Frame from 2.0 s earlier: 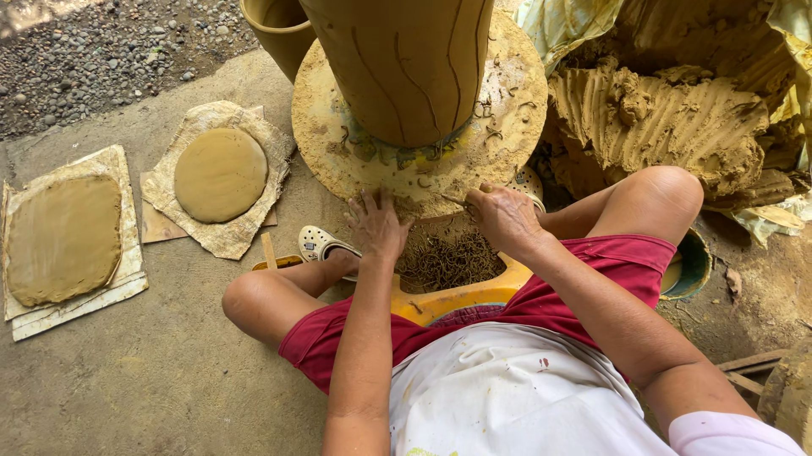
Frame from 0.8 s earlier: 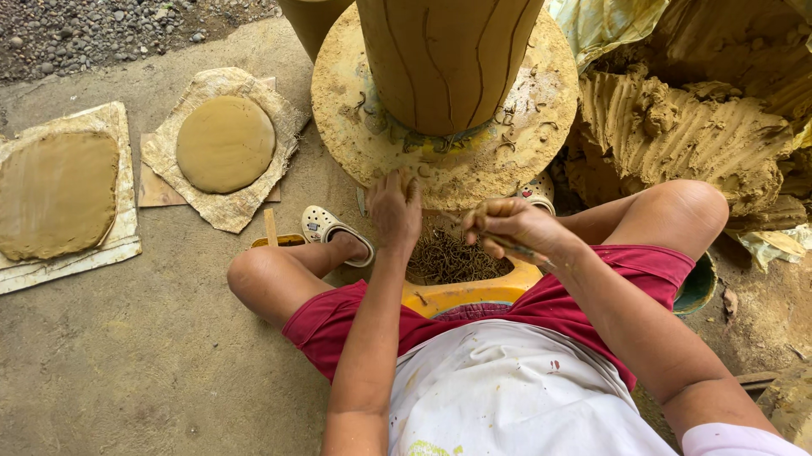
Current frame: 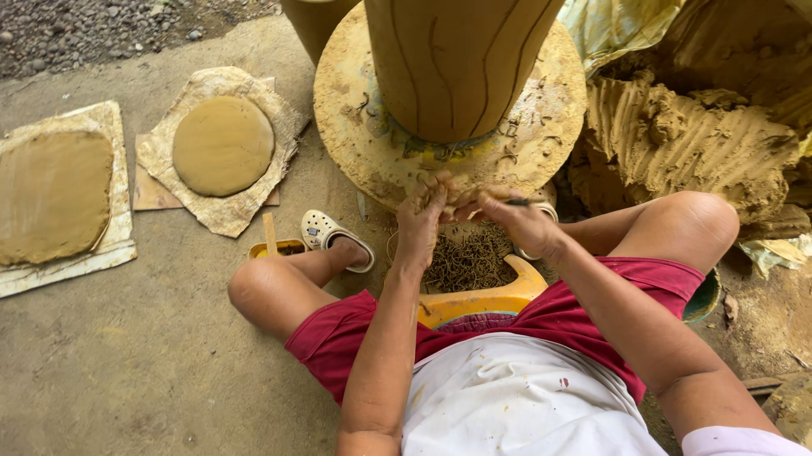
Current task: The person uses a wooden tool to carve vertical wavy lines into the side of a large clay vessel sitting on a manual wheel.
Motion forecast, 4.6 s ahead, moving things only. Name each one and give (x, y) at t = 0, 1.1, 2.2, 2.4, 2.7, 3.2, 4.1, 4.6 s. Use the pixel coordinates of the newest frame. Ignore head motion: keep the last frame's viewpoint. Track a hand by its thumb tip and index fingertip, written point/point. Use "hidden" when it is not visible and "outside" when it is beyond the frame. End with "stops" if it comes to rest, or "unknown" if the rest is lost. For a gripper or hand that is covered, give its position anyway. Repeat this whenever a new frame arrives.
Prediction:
wooden carving tool: (497, 203) (490, 211) (444, 153) (445, 153) (442, 150) (440, 152) (473, 156) (487, 162)
large carved clay vessel: (454, 63) (464, 21) (440, 66) stops
round manual pottery wheel: (447, 160) (442, 120) (361, 134) stops
left hand: (434, 188)/(444, 179) (404, 187)/(404, 178) (434, 199)/(381, 149) (435, 201)/(381, 150) (434, 203)/(382, 149) (436, 201)/(384, 149) (436, 201)/(383, 148) (440, 192)/(385, 143)
right hand: (481, 197)/(461, 205) (542, 205)/(528, 201) (442, 148)/(431, 134) (441, 145)/(431, 133) (437, 137)/(431, 132) (436, 136)/(437, 132) (464, 148)/(466, 146) (469, 141)/(471, 144)

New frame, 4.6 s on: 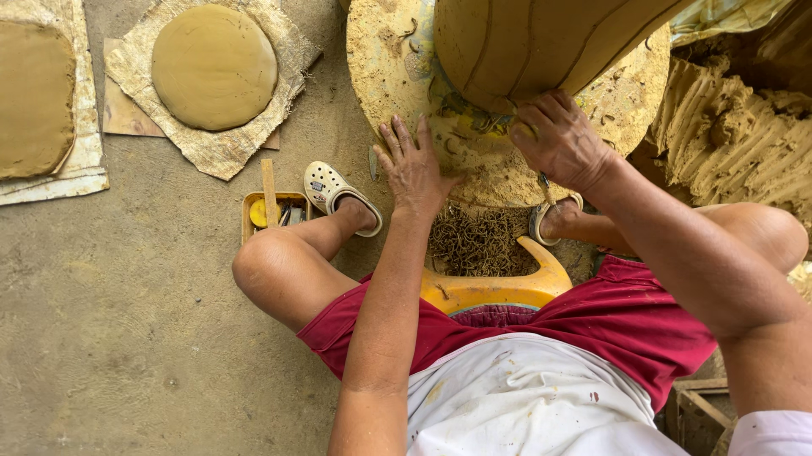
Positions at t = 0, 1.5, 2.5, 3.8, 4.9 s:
wooden carving tool: (534, 156) (499, 136) (544, 148) (530, 125) (580, 137)
left hand: (469, 177)/(416, 113) (473, 183)/(435, 125) (477, 179)/(433, 120) (467, 181)/(423, 122) (469, 181)/(424, 123)
right hand: (517, 128)/(521, 133) (496, 121)/(496, 123) (535, 131)/(535, 126) (519, 89)/(519, 98) (559, 98)/(564, 99)

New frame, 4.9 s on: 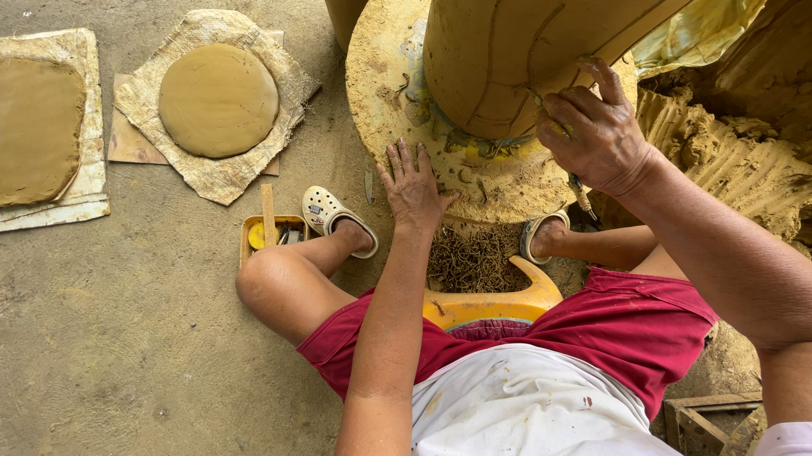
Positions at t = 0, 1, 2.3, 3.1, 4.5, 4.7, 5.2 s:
wooden carving tool: (565, 155) (522, 145) (570, 151) (552, 114) (622, 107) (595, 134) (545, 117)
left hand: (461, 198)/(418, 143) (466, 198)/(421, 147) (454, 191)/(430, 151) stops
right hand: (544, 119)/(549, 120) (516, 103)/(511, 113) (543, 95)/(548, 106) (540, 60)/(547, 74) (597, 63)/(594, 64) (555, 72)/(557, 87) (532, 73)/(533, 77)

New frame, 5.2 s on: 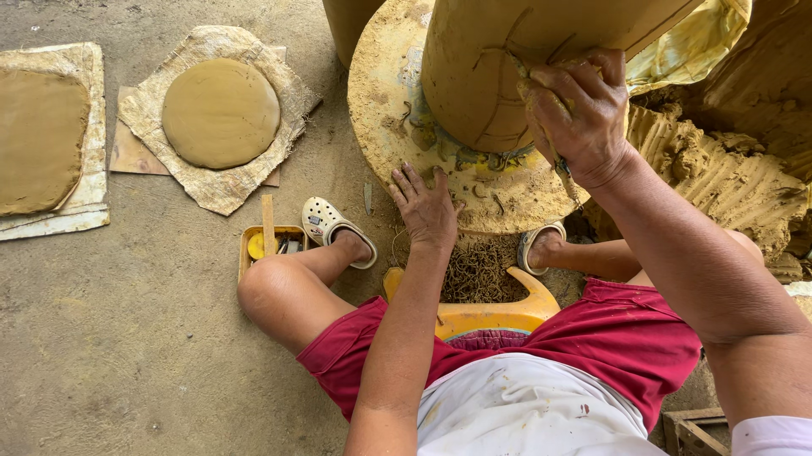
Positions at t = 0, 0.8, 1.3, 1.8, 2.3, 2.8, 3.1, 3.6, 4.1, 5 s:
wooden carving tool: (546, 133) (593, 132) (565, 244) (626, 185) (556, 195) (544, 188) (544, 189) (554, 183) (575, 185) (537, 181)
large carved clay vessel: (518, 63) (518, 63) (533, 70) (542, 80) (543, 82) stops
left hand: (463, 203)/(435, 167) (455, 207)/(429, 165) (503, 202)/(492, 191) (463, 225)/(435, 160) (473, 230)/(439, 178) (454, 227)/(426, 178) (448, 225)/(424, 181) (438, 224)/(419, 174) stops
right hand: (532, 91)/(534, 94) (572, 90)/(572, 94) (522, 224)/(522, 221) (600, 146)/(604, 152) (536, 162)/(534, 163) (527, 143)/(528, 151) (525, 142)/(526, 149) (537, 149)/(538, 157) (549, 157)/(554, 155) (521, 142)/(522, 150)

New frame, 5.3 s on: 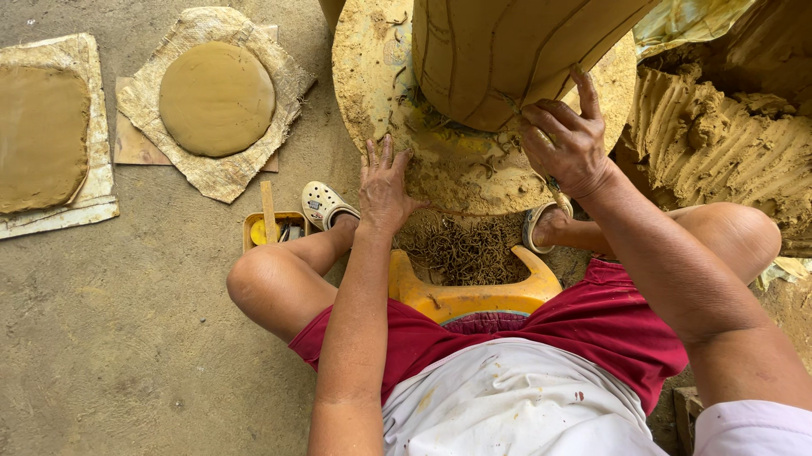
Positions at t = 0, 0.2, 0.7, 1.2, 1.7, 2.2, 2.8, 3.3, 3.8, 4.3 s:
wooden carving tool: (543, 162) (555, 162) (568, 169) (527, 134) (526, 129) (523, 128) (573, 137) (530, 118) (532, 118) (578, 134)
left hand: (426, 206)/(407, 149) (424, 207)/(405, 149) (440, 203)/(404, 154) stops
right hand: (521, 117)/(523, 127) (528, 120)/(534, 127) (535, 121)/(538, 133) (517, 83)/(511, 95) (517, 77)/(513, 92) (524, 81)/(517, 97) (555, 80)/(556, 93) (517, 61)/(518, 82) (523, 60)/(527, 83) (561, 77)/(558, 91)

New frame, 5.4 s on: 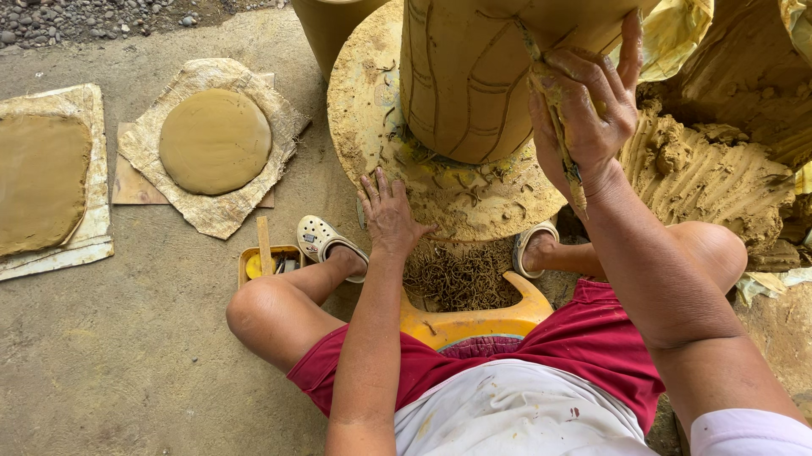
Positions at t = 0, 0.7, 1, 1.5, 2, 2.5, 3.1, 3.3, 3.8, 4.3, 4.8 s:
wooden carving tool: (554, 119) (604, 123) (637, 122) (567, 122) (594, 114) (649, 126) (552, 255) (592, 223) (548, 205) (522, 195) (510, 200)
large carved clay vessel: (495, 71) (495, 71) (495, 71) (495, 71) (495, 71) (495, 71) (506, 76) (503, 77) (495, 86) (490, 91) (492, 95)
left hand: (435, 228)/(395, 181) (433, 228)/(395, 181) (434, 227)/(396, 181) (434, 229)/(395, 183) (433, 229)/(396, 181) (431, 231)/(395, 181) (453, 206)/(444, 193) (450, 235)/(404, 192) (430, 216)/(386, 174) (442, 232)/(401, 189) (429, 226)/(397, 183)
right hand: (539, 66)/(542, 86) (573, 65)/(577, 79) (606, 68)/(608, 73) (541, 65)/(550, 85) (570, 61)/(571, 76) (620, 68)/(617, 76) (502, 232)/(507, 234) (544, 189)/(547, 191) (520, 180)/(521, 179) (500, 163)/(499, 169) (493, 172)/(492, 177)

